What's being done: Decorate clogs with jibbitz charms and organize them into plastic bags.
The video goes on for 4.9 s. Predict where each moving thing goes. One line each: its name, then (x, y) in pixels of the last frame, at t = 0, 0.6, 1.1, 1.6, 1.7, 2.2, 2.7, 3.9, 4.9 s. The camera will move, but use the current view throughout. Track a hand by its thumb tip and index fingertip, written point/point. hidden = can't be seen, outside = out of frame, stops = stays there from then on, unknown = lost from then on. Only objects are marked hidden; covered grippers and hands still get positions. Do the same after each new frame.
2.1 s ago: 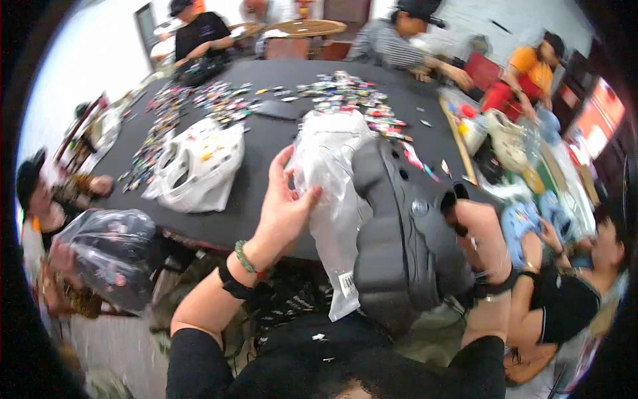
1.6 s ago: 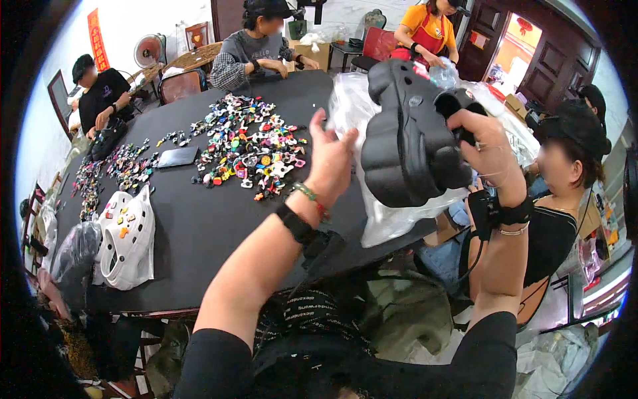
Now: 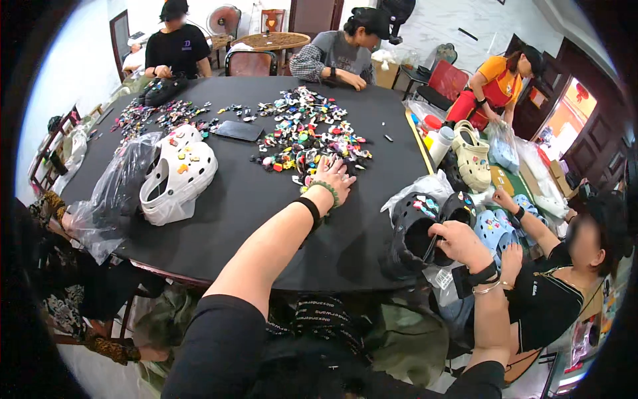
clear plastic bag: (431, 224) (405, 250) stops
pair of white clogs with charms: (179, 174) (179, 174) (179, 174) (163, 180) (171, 174) (178, 169) (187, 181) (201, 220) (218, 220)
clear plastic bag: (176, 195) (176, 195) (176, 195) (176, 195) (176, 195) (183, 198) (188, 207) (172, 232) (186, 205)
left hand: (347, 190)/(352, 178) (306, 205)/(308, 183) (328, 241)/(338, 213) (192, 176)/(186, 168) (176, 174)/(168, 170) (174, 163)/(171, 163) (179, 179)/(175, 178) (219, 242)/(217, 236) (180, 262)/(176, 236)
right hand: (441, 244)/(435, 234) (446, 251)/(430, 221) (452, 250)/(439, 214) (464, 242)/(447, 214) (454, 249)/(438, 219) (334, 283)/(319, 278) (331, 279)/(320, 274) (219, 240)/(218, 220) (209, 234)/(217, 225)

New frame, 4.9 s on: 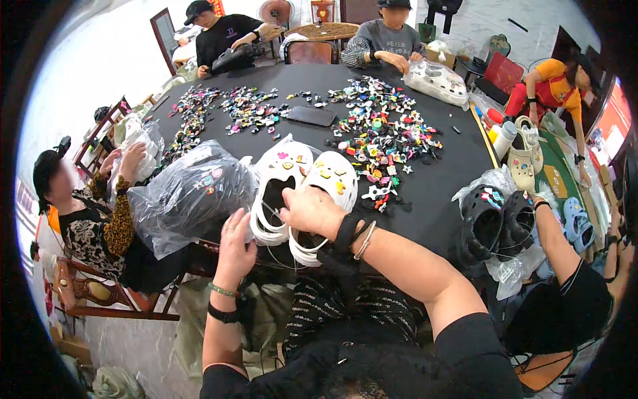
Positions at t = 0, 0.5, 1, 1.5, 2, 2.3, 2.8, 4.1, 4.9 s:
pair of white clogs with charms: (304, 198) (303, 199) (380, 153) (421, 191) (417, 203) (386, 237) (387, 234) (560, 120) (489, 156)
clear plastic bag: (261, 185) (255, 198) (305, 217) (314, 232) (305, 244) (280, 240) (265, 242) (472, 94) (462, 154)
left hand: (248, 241)/(247, 215) (258, 233)/(261, 230) (312, 259)/(308, 241) (300, 244)/(261, 218) (252, 239)/(220, 216) (228, 223)/(205, 201) (221, 220)/(219, 223) (443, 46)/(450, 49) (444, 143)/(439, 150)
right hand: (284, 213)/(293, 205) (295, 207)/(301, 206) (412, 157)/(401, 149) (447, 210)/(448, 202) (448, 225)/(448, 217) (408, 260)/(407, 255) (415, 251)/(413, 244) (572, 130)/(572, 126) (490, 152)/(490, 155)

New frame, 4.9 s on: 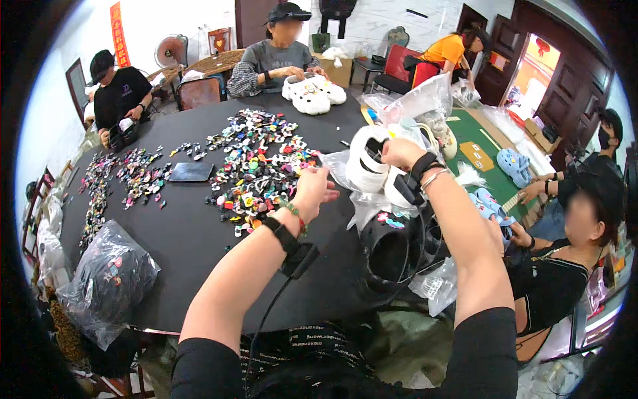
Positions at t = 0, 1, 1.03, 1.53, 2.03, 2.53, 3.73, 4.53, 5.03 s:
clear plastic bag: (349, 175) (362, 181) stops
large clear plastic bag: (108, 279) (108, 279) (110, 281) (128, 302) (153, 302) (154, 297) (177, 295) (180, 299) (186, 301)
black clog with star charm: hidden (115, 293) (116, 291) (139, 305) (157, 288) (156, 291) (178, 284) (181, 283) (187, 284)
black clog with round pastel charms: hidden (93, 278) (94, 275) (110, 309) (130, 318) (130, 318) (155, 314) (158, 314) (162, 314)
left hand: (327, 167)/(325, 174) (86, 310)/(71, 315) (92, 315)/(83, 317) (153, 306)/(156, 301) (206, 334)/(186, 314) (127, 356)/(114, 350) (158, 349)/(165, 335) (167, 343)/(180, 331) (167, 346)/(177, 331)
right hand: (385, 159)/(387, 161) (316, 294)/(305, 283) (305, 306)/(294, 294) (246, 345)/(238, 337) (200, 335)/(181, 332) (137, 337)/(128, 306) (194, 334)/(160, 307) (214, 338)/(188, 306) (215, 331)/(195, 317)

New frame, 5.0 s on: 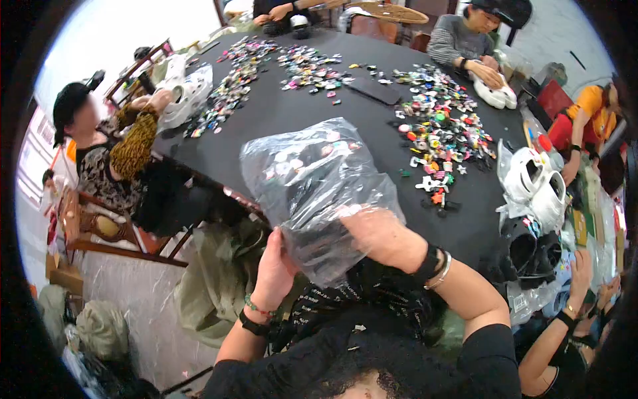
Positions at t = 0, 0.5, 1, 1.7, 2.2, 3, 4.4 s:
large clear plastic bag: (319, 198) (374, 200) (423, 231) (366, 232) (373, 189) (331, 213) (396, 186)
black clog with star charm: (337, 182) (351, 188) (381, 208) (435, 253) (473, 220) (444, 100) (375, 193)
black clog with round pastel charms: (294, 197) (304, 195) (324, 217) (375, 306) (443, 292) (379, 168) (327, 157)
left hand: (276, 230)/(296, 221) (260, 225)/(280, 215) (260, 206)/(286, 202) (281, 171)/(299, 168) (292, 149)/(307, 147) (271, 146)/(276, 136) (310, 143)/(310, 130)
right hand: (349, 238)/(338, 215) (346, 234)/(342, 220) (369, 251)/(371, 234) (459, 319)/(465, 298) (513, 292)/(521, 277) (447, 173)/(456, 149) (303, 227)/(304, 186)

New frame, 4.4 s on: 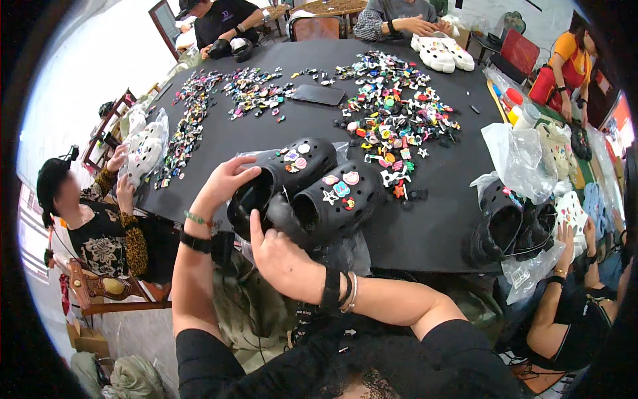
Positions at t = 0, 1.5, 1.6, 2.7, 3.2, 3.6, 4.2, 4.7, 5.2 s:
black clog with star charm: (329, 204) (335, 208) (336, 208) (335, 219) stops
blue and pink charm: (341, 189) (341, 191) (341, 191) (359, 216) (361, 216) stops
left hand: (257, 171)/(256, 158) (320, 185)/(333, 181) (322, 185)/(335, 182) (339, 211)/(349, 205) (340, 219)/(351, 212) (335, 209)/(347, 211) (344, 214)/(353, 208) (344, 211)/(352, 204) (348, 219)/(354, 208)
right hand: (268, 254)/(256, 217) (356, 246)/(355, 210) (356, 246)/(354, 210) (370, 225)/(375, 201) (368, 217)/(366, 201) (365, 215)/(360, 200) (365, 220)/(360, 208) (367, 224)/(362, 218) (367, 230)/(366, 210)

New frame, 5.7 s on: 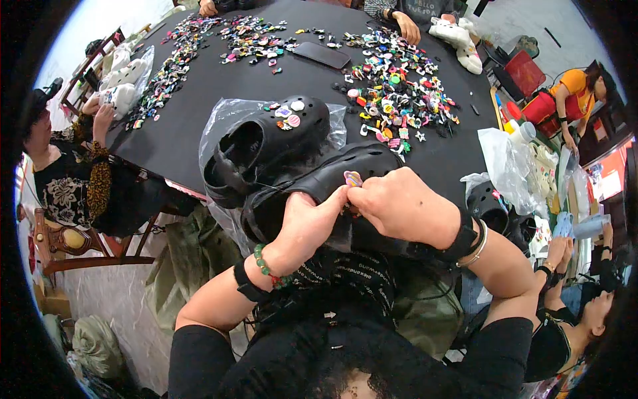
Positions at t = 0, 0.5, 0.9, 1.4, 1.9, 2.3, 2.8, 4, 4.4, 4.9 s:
black clog with star charm: (324, 192) (326, 182) (332, 187) (314, 197) (307, 196) stops
black clog with round pastel charms: (266, 145) (266, 145) (266, 145) (266, 145) (266, 145) (266, 145) (274, 131) (278, 128) (304, 117) (310, 126)
left hand: (348, 188)/(352, 178) (339, 162)/(346, 159) (338, 173)/(350, 170) (336, 167)/(345, 174) (211, 125)/(198, 114) (165, 153)/(176, 154) (245, 115)/(245, 100) (262, 99)/(281, 113) (304, 112)/(315, 112) (322, 132)/(325, 138)
right hand: (361, 207)/(363, 200) (342, 254)/(346, 247) (404, 197)/(411, 189) (350, 233)/(351, 158) unknown

